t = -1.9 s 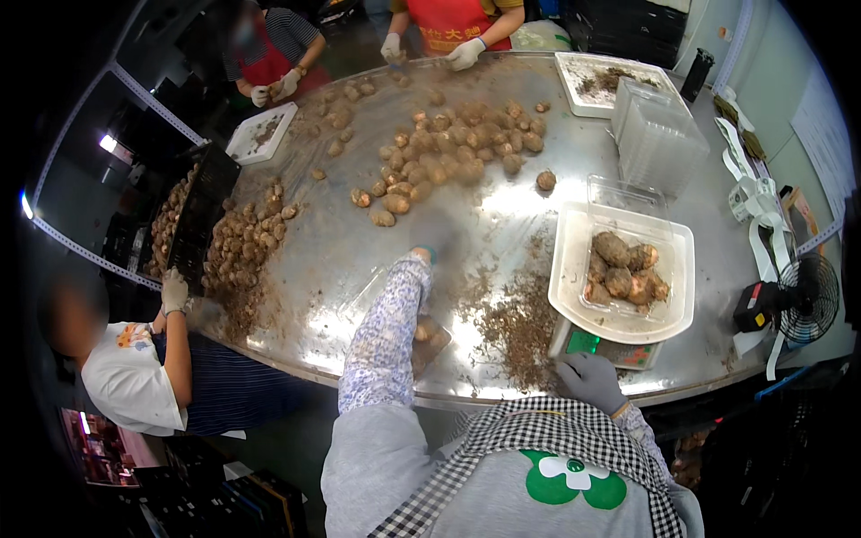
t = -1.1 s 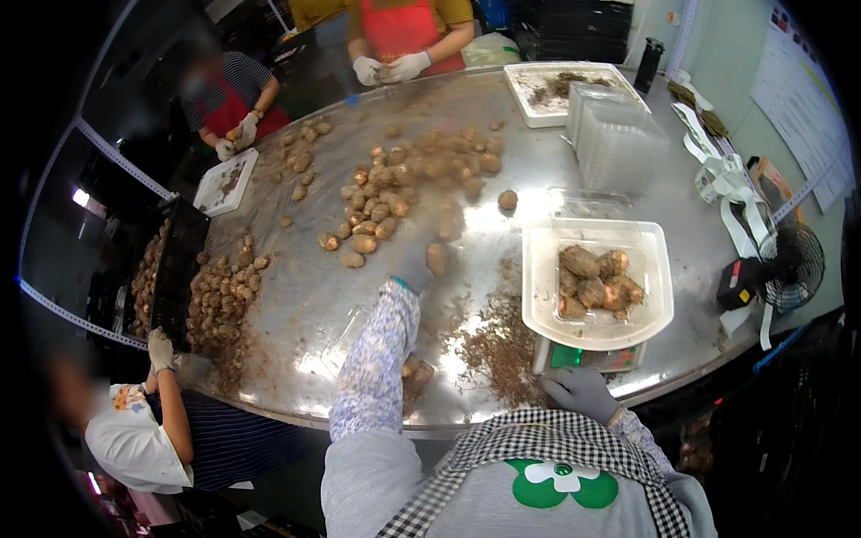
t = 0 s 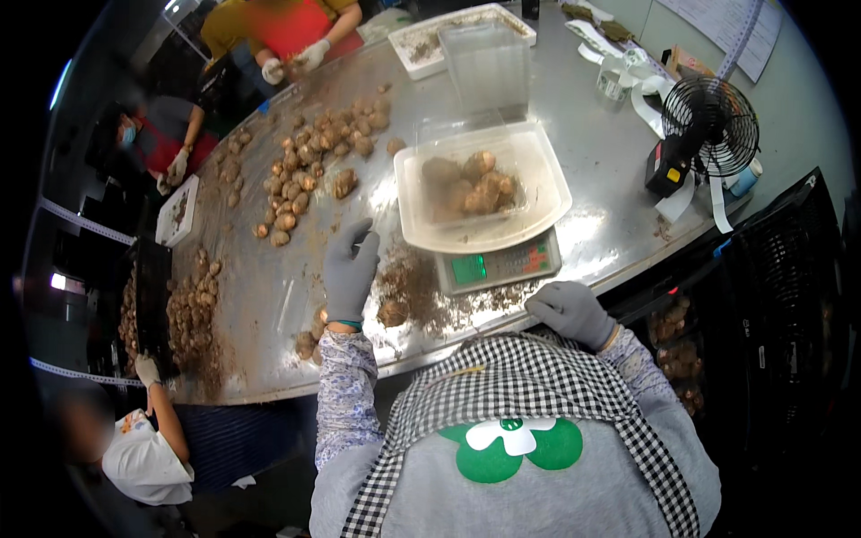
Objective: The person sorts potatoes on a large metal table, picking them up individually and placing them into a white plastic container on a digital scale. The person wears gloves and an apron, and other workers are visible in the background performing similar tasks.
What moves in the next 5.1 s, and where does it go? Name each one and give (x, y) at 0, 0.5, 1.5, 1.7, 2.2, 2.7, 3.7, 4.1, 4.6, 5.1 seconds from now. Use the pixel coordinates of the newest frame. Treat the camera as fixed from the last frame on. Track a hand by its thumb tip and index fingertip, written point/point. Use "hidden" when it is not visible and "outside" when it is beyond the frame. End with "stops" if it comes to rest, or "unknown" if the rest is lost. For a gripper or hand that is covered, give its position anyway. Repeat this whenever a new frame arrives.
clear clamshell box of taro: (474, 188) (474, 188) (477, 188) (472, 188) (471, 189) (538, 196) (676, 445) (685, 440) (685, 440) hidden
brown taro root with pale tip: hidden hidden hidden (368, 263) (417, 257) (454, 274) (602, 306) (594, 294) (568, 294) (447, 307)
left hand: (374, 236)/(370, 223) (387, 261)/(382, 245) (430, 213)/(427, 187) (365, 221)/(362, 206) (424, 222)/(425, 212) (479, 250)/(483, 243) (629, 291)/(633, 295) (615, 279)/(619, 281) (581, 280)/(591, 271) (440, 286)/(452, 290)
right hand: (534, 312)/(532, 306) (536, 303)/(532, 298) (506, 108)/(505, 121) (516, 129)/(502, 120) (528, 198)/(524, 186) (594, 214)/(585, 190) (673, 455)/(665, 452) (660, 440)/(649, 443) (663, 419)/(652, 414) (502, 281)/(495, 283)

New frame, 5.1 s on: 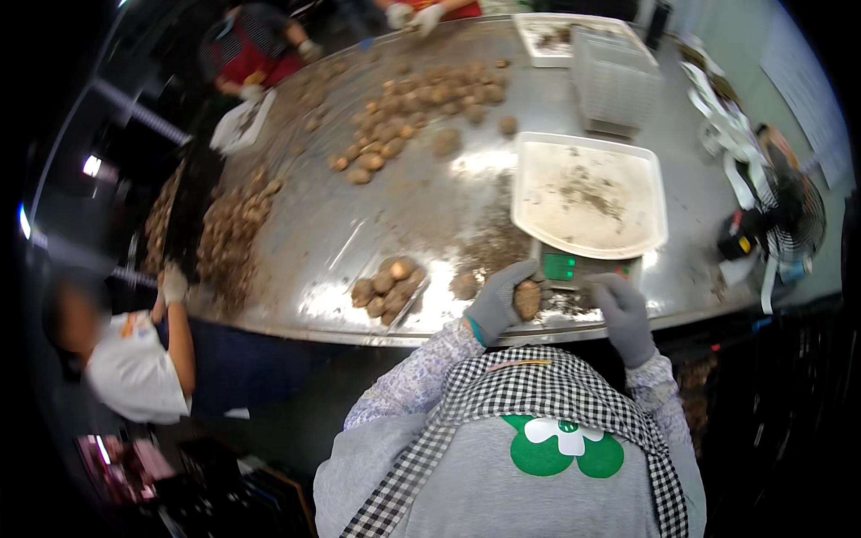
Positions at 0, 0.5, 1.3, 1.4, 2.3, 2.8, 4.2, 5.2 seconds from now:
clear clamshell box of taro: (387, 291) (386, 290) (582, 187) (590, 191) (588, 190) (588, 188) (584, 194) (589, 202)
small brown taro root: hidden hidden hidden hidden (426, 301) (440, 295) (384, 278) (376, 277)
left hand: (528, 276)/(536, 283) (376, 319)/(371, 323) (542, 197)/(532, 200) (545, 198)/(539, 202) (425, 271)/(424, 267) (439, 265)/(440, 261) (394, 281)/(373, 276) (537, 225)/(539, 227)
right hand: (595, 290)/(586, 290) (407, 264)/(413, 256) (628, 191)/(631, 183) (636, 201)/(639, 198) (668, 215)/(665, 209) (588, 160)/(595, 149) (639, 126)/(620, 136) (635, 229)/(631, 224)

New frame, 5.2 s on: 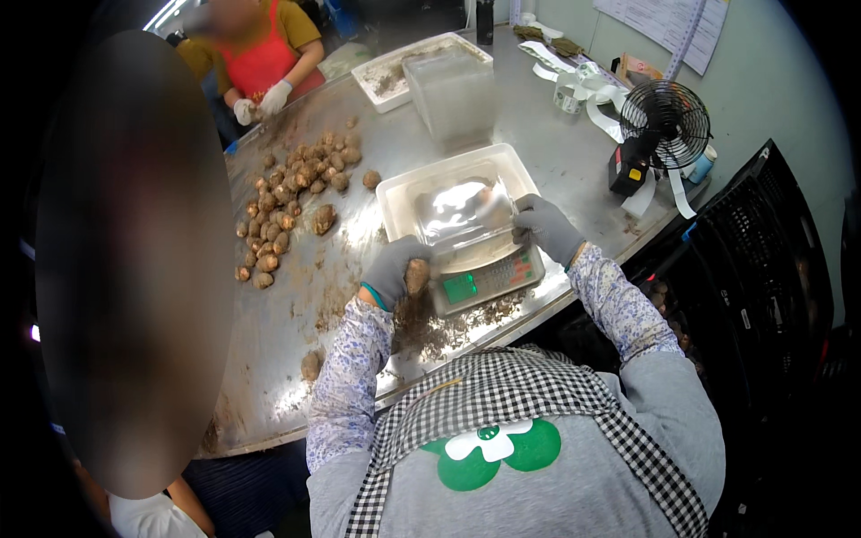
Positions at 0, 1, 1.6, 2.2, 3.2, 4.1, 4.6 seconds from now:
clear clamshell box of taro: (467, 215) (803, 210) (766, 236) hidden hidden hidden hidden
clear plastic clamshell box: hidden hidden hidden hidden (439, 70) (432, 208) (452, 215)
taro root with orange tip: (417, 276) (689, 212) (472, 182) (458, 211) (337, 378) (376, 305) (405, 253)
small brown taro root: (311, 364) (311, 364) (311, 364) (311, 364) (311, 364) (317, 362) (398, 235)
left hand: (425, 258)/(429, 258) (720, 188)/(721, 188) (479, 148)/(488, 147) (458, 172)/(471, 170) (314, 351)/(316, 346) (328, 364)/(304, 362) (393, 255)/(408, 235)
right hand: (516, 218)/(512, 216) (824, 237)/(816, 229) (785, 222)/(781, 228) (791, 141)/(786, 135) (457, 85)/(460, 89) (492, 232)/(486, 228) (494, 252)/(488, 247)

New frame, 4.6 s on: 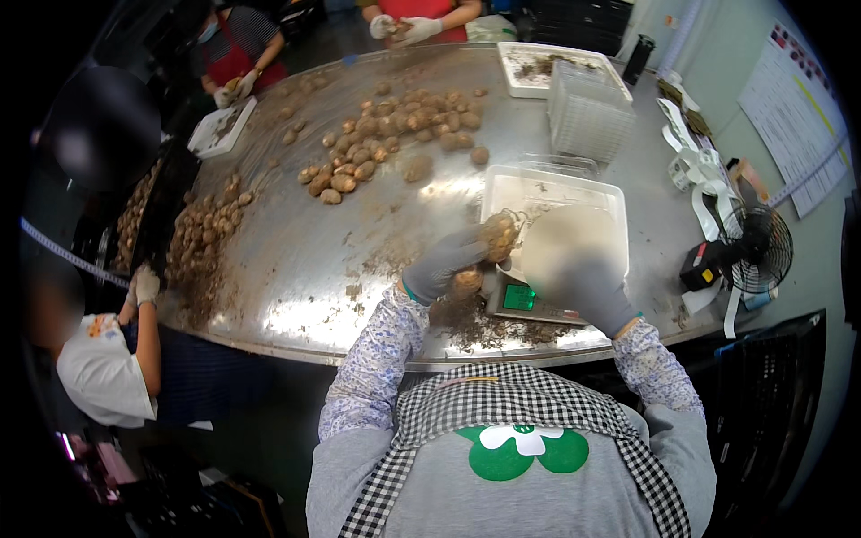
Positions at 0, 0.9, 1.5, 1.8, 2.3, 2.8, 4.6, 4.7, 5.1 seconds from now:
clear plastic clamshell box: (558, 235) (311, 307) (313, 314) stops
taro root with orange tip: (498, 246) hidden hidden (419, 344) hidden hidden (418, 300) (419, 304) (417, 310)
small brown taro root: (499, 226) (339, 331) stops
oval brown taro root: (465, 282) (445, 303) (435, 313) (447, 310) (464, 311) (478, 300) (440, 262) (439, 262) (430, 268)
left hand: (489, 244)/(506, 230) (331, 322)/(315, 322) (424, 318)/(424, 300) (433, 317)/(442, 297) (442, 302)/(445, 290) (431, 296)/(432, 278) (406, 262)/(428, 260) (411, 265)/(430, 263) (418, 286)/(424, 252)
right hand: (567, 283)/(564, 276) (392, 294)/(387, 293) (433, 321)/(434, 302) (447, 326)/(448, 292) (473, 303)/(460, 306) (487, 282)/(459, 292) (444, 277)/(443, 245) (443, 277)/(442, 245) (455, 266)/(456, 249)

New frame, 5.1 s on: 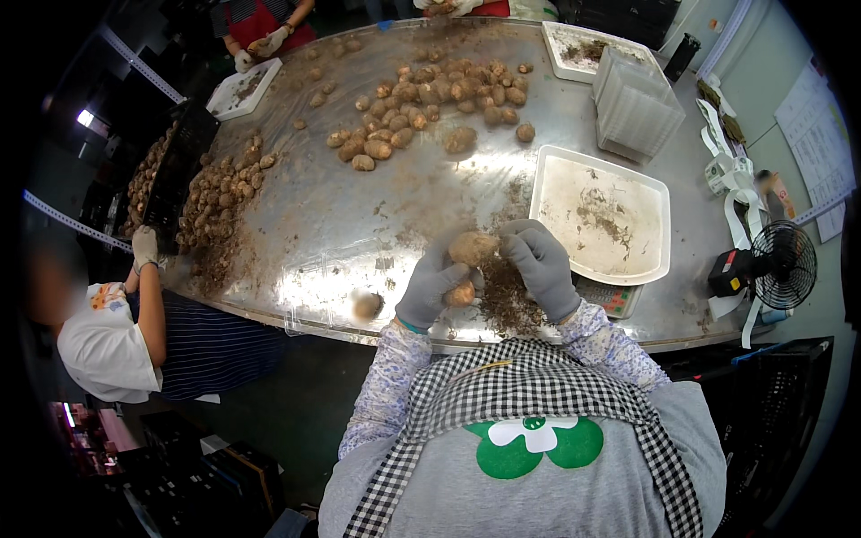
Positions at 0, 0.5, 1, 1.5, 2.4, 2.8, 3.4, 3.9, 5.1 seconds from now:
clear plastic clamshell box: hidden hidden hidden hidden (630, 83) (634, 80) (656, 71) (630, 227) (629, 229)
taro root with orange tip: (460, 292) (450, 309) (450, 313) (469, 311) (467, 315) (460, 317) (499, 267) (536, 254) (624, 247)
oval brown taro root: (474, 247) (443, 267) (438, 269) (422, 262) (349, 262) stops
left hand: (465, 266)/(469, 230) (444, 284)/(441, 253) (442, 294)/(420, 261) (473, 308)/(474, 285) (477, 297)/(476, 274) (478, 321)/(474, 286) (521, 237)/(512, 215) (560, 224)/(555, 203) (531, 256)/(519, 243)
right hand: (505, 248)/(505, 230) (441, 252)/(440, 238) (462, 255)/(454, 227) (420, 284)/(417, 257) (647, 114)/(649, 106) (645, 104)/(648, 110) (665, 109)/(668, 106) (617, 273)/(620, 269) (553, 314)/(549, 301)

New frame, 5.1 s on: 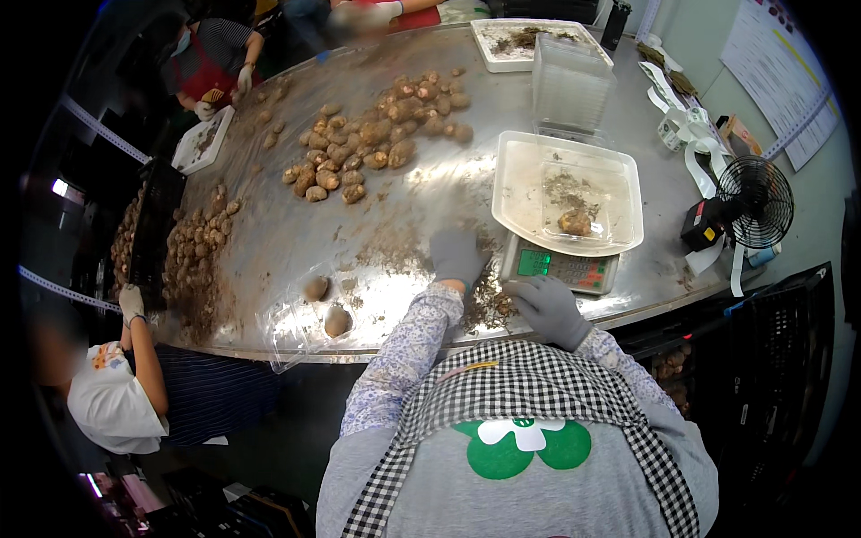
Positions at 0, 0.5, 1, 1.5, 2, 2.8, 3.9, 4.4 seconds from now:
dark hairy taro root: hidden (447, 260) (427, 279) (432, 277) (498, 265) (608, 208) stops
left hand: (488, 250)/(475, 241) (437, 271)/(444, 240) (411, 283)/(423, 257) (417, 289)/(426, 262) (443, 283)/(442, 277) (435, 262)/(433, 242) (375, 327)/(392, 318) (333, 328)/(348, 331)
right hand: (516, 302)/(509, 290) (464, 265)/(467, 233) (463, 282)/(470, 280) (461, 296)/(453, 276) (492, 273)/(493, 253) (545, 311)/(548, 303) (456, 212)/(465, 197) (405, 284)/(389, 267)

